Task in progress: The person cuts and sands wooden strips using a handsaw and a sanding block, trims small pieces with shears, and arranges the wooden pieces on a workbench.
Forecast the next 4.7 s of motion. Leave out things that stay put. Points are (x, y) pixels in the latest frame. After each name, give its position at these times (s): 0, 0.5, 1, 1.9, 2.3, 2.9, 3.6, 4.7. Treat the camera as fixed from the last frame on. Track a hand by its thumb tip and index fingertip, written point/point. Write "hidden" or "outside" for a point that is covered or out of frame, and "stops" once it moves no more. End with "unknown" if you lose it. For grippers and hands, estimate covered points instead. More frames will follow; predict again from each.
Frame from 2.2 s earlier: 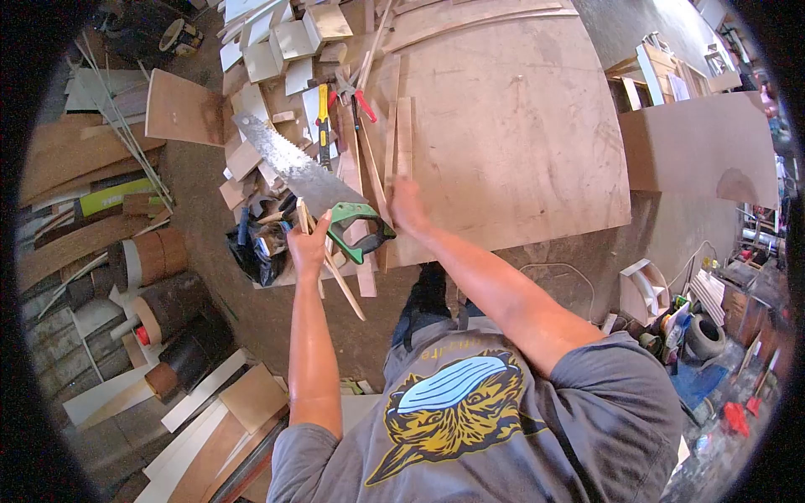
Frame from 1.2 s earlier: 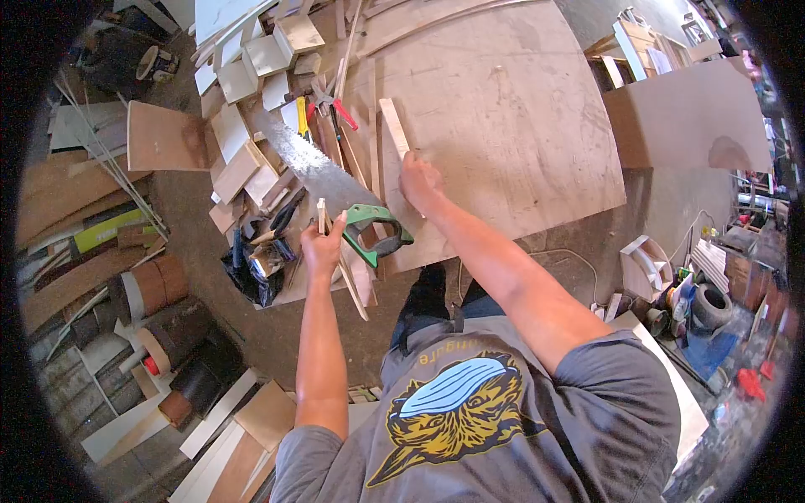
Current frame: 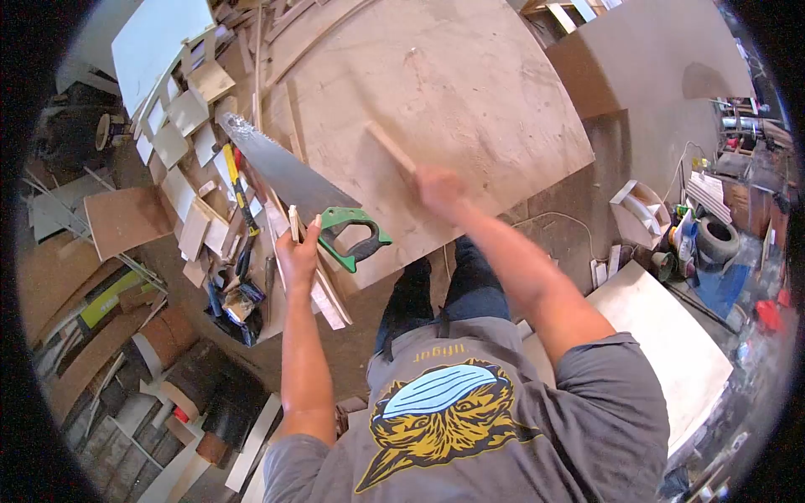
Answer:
handsaw with green handle: (312, 195) (381, 157) (451, 116) (405, 100) (333, 93) (350, 68) (420, 21) (452, 45)
short wide wooden slat: (409, 163) (437, 169) (588, 105) (544, 65) (369, 150) (490, 45) (428, 31) (548, 112)
short wooden strip: (322, 277) (373, 254) (437, 214) (406, 204) (332, 206) (340, 177) (417, 110) (439, 136)
short wooden strip: (296, 236) (353, 197) (420, 156) (386, 153) (324, 150) (342, 121) (400, 68) (424, 82)
left hand: (316, 219)/(313, 238) (379, 187)/(363, 206) (446, 148)/(429, 170) (409, 145)/(394, 168) (344, 143)/(332, 158) (360, 116)/(345, 135) (423, 64)/(406, 83) (448, 83)/(432, 99)
right hand: (417, 182)/(423, 184) (456, 175)/(466, 177) (588, 110)/(594, 117) (543, 70)/(545, 71) (385, 142)/(387, 141) (481, 50)/(484, 52) (446, 30)/(449, 32) (550, 107)/(557, 112)

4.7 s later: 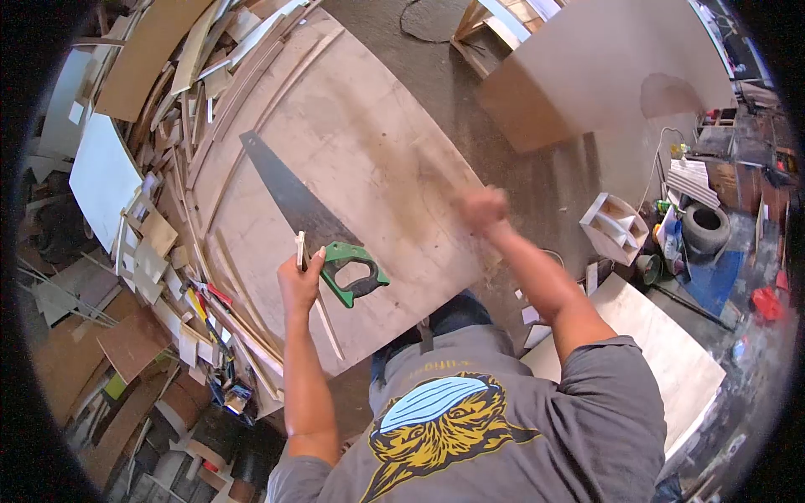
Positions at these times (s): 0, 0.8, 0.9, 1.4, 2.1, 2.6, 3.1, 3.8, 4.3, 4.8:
handsaw with green handle: (311, 218) (271, 305) (252, 323) (217, 371) (238, 335) (283, 300) (245, 299) (279, 251) (291, 257) (272, 284)
short wide wooden slat: (463, 199) (363, 235) (325, 255) (243, 309) stops
short wooden strip: (321, 311) (299, 363) (289, 377) (273, 409) (283, 373) (288, 354) (324, 304) (346, 214) (358, 225) (358, 225)
short wooden strip: (301, 257) (277, 323) (265, 341) (238, 388) (246, 352) (246, 332) (284, 334) (297, 269) (302, 289) (280, 320)
long wooden strip: (264, 113) (264, 113) (264, 113) (264, 113) (264, 113) (264, 113) (264, 113) (264, 113) (264, 113) (270, 129)
left hand: (321, 251)/(313, 268) (290, 323)/(284, 333) (277, 340)/(273, 350) (246, 384)/(249, 392) (255, 347)/(260, 350) (253, 329)/(260, 327) (276, 294)/(289, 300) (320, 254)/(281, 272) (326, 277)/(280, 290) (300, 293)/(259, 308)
right hand: (461, 201)/(470, 204) (365, 266)/(374, 258) (325, 285)/(333, 280) (244, 333)/(252, 318) (294, 326)/(304, 327) (333, 305)/(348, 300) (319, 322)/(319, 313) (361, 242)/(355, 226) (304, 176)/(305, 157) (262, 124)/(254, 113)

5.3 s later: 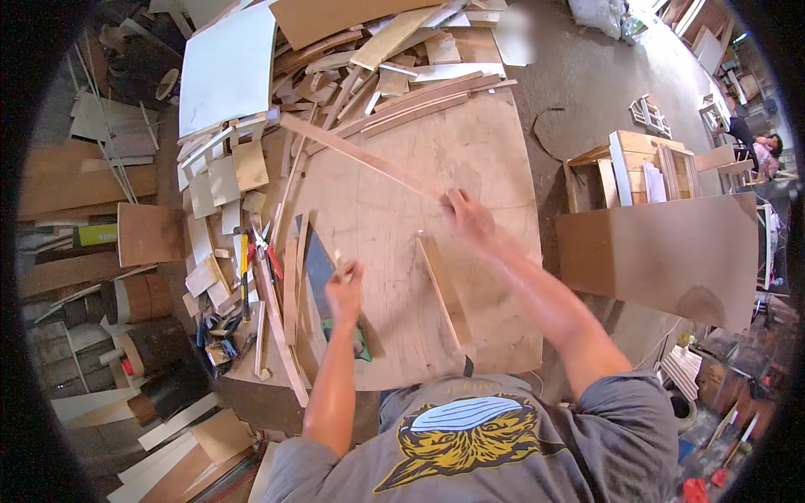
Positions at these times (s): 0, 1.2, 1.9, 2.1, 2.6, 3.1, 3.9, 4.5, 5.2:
short wooden strip: (340, 274) (381, 286) (384, 281) (384, 284) (386, 308) (381, 307) (377, 316) (370, 317) (378, 300)
long wooden strip: (421, 191) (496, 258) (503, 276) (501, 278) (497, 286) (497, 286) (497, 286) (502, 289) (504, 287)
long wooden strip: (421, 191) (401, 280) (396, 280) (397, 280) (401, 281) (402, 260) (404, 273) stops
left hand: (362, 267)/(354, 263) (403, 269)/(384, 267) (404, 272)/(384, 268) (407, 275)/(385, 270) (402, 282)/(385, 275) (397, 281)/(391, 272) (389, 272)/(378, 269) (396, 277)/(387, 276) (398, 285)/(390, 270)
right hand: (445, 206)/(451, 205) (493, 284)/(506, 277) (492, 290)/(500, 287) (491, 294)/(501, 290) (441, 340)/(449, 330) (407, 353)/(413, 341) (457, 338)/(471, 331) (489, 345)/(501, 340) (494, 344)/(505, 339)

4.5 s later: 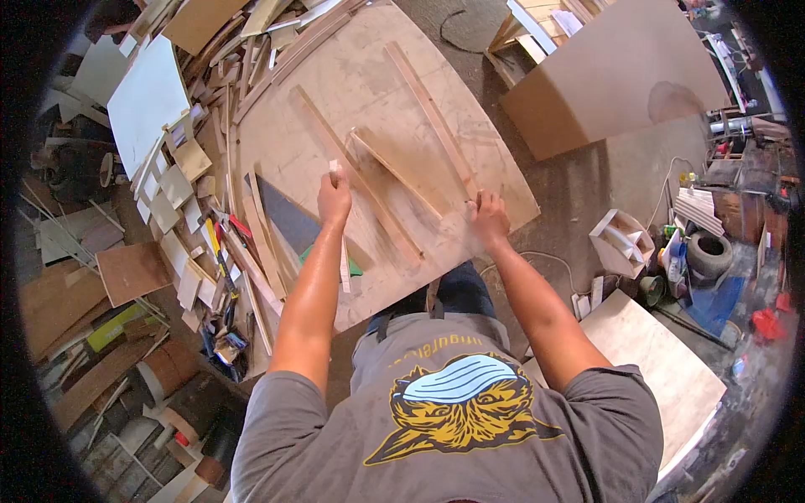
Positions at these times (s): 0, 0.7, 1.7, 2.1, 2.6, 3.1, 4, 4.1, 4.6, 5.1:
short wooden strip: (399, 174) (399, 174) (399, 174) (398, 172) (389, 137) (370, 128) (377, 101) stops
short wooden strip: (341, 229) (344, 212) (294, 199) (302, 180) stops
long wooden strip: (445, 132) (446, 129) (465, 162) (467, 152) (464, 148) (460, 152) (444, 152) (444, 148) (423, 188) (428, 211)
long wooden strip: (356, 176) (356, 176) (356, 176) (356, 176) (356, 176) (350, 160) (355, 123) stops
left hand: (342, 169)/(337, 179) (350, 182)/(339, 176) (334, 170)/(327, 149) (425, 209)/(409, 218) (396, 175)/(386, 184) (379, 176)/(366, 167) (400, 159)/(389, 147) (417, 199)/(405, 186) (398, 261)/(391, 241) (393, 282)/(390, 272)
right hand: (470, 204)/(480, 195) (474, 200)/(483, 191) (461, 194)/(462, 175) (463, 187)/(457, 168) (464, 180)/(454, 167) (460, 178)/(455, 166) (437, 183)/(432, 168) (425, 188)/(420, 172) (349, 269)/(341, 261) (348, 269)/(344, 261)

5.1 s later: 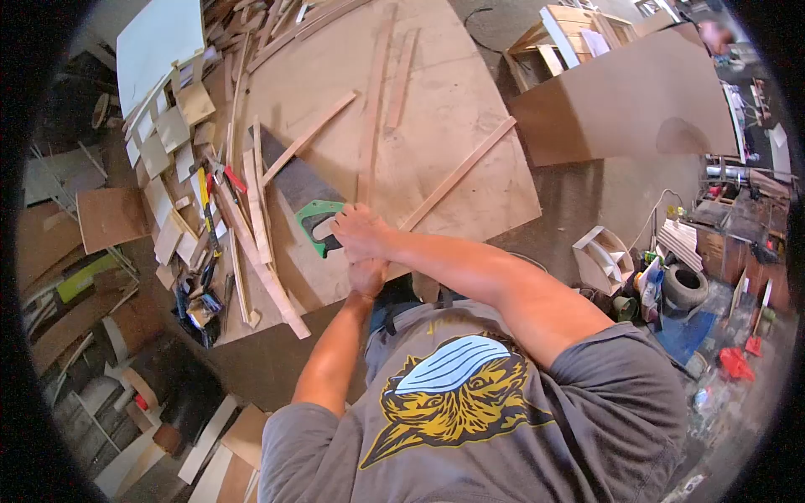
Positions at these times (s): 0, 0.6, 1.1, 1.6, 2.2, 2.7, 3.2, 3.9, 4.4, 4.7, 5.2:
handsaw with green handle: (302, 185) (415, 169) (577, 152) (622, 167) (629, 164) (613, 177) (594, 187) (588, 202) stops
long wooden strip: (440, 192) (459, 173) (474, 169) (505, 173) (510, 179) (471, 152) stops
left hand: (388, 260)/(386, 249) (450, 192)/(449, 175) (468, 184)/(466, 170) (508, 178)/(508, 166) (525, 192)/(538, 183) (488, 164)/(498, 147) (530, 151)/(509, 128) (521, 143)/(506, 132) (515, 143)/(507, 133) stops
right hand: (346, 240)/(343, 231) (497, 205)/(502, 191) (622, 203)/(624, 185) (635, 198)/(637, 190) (637, 192)/(640, 184) (617, 200)/(620, 195) (607, 226)/(609, 218) (609, 242)/(610, 231) stops

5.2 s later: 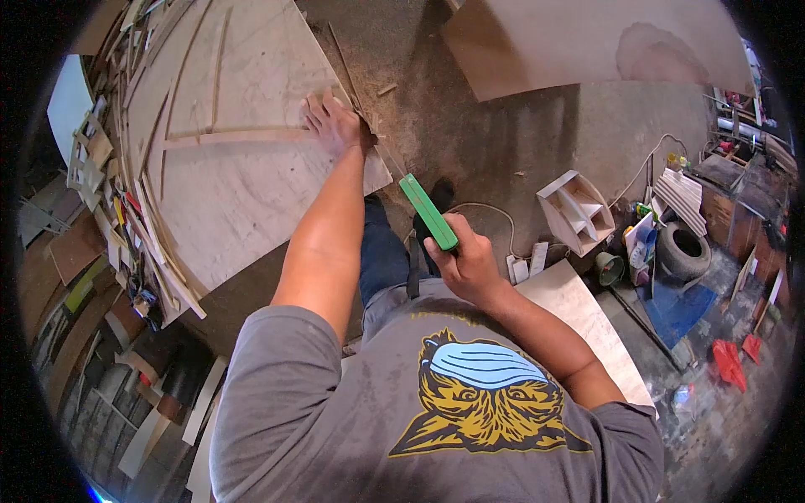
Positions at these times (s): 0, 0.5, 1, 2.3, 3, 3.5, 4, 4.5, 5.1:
handsaw with green handle: (401, 175) (401, 168) (391, 157) (397, 157) (379, 137) (389, 151) (400, 157) (382, 132) (386, 137)
right hand: (427, 242)/(439, 224) (430, 237)/(441, 218) (420, 224)/(430, 205) (421, 214)/(429, 197) (405, 195)/(411, 177) (411, 207)/(417, 186) (423, 214)/(430, 191) (405, 187)/(413, 165) (408, 192)/(414, 169)

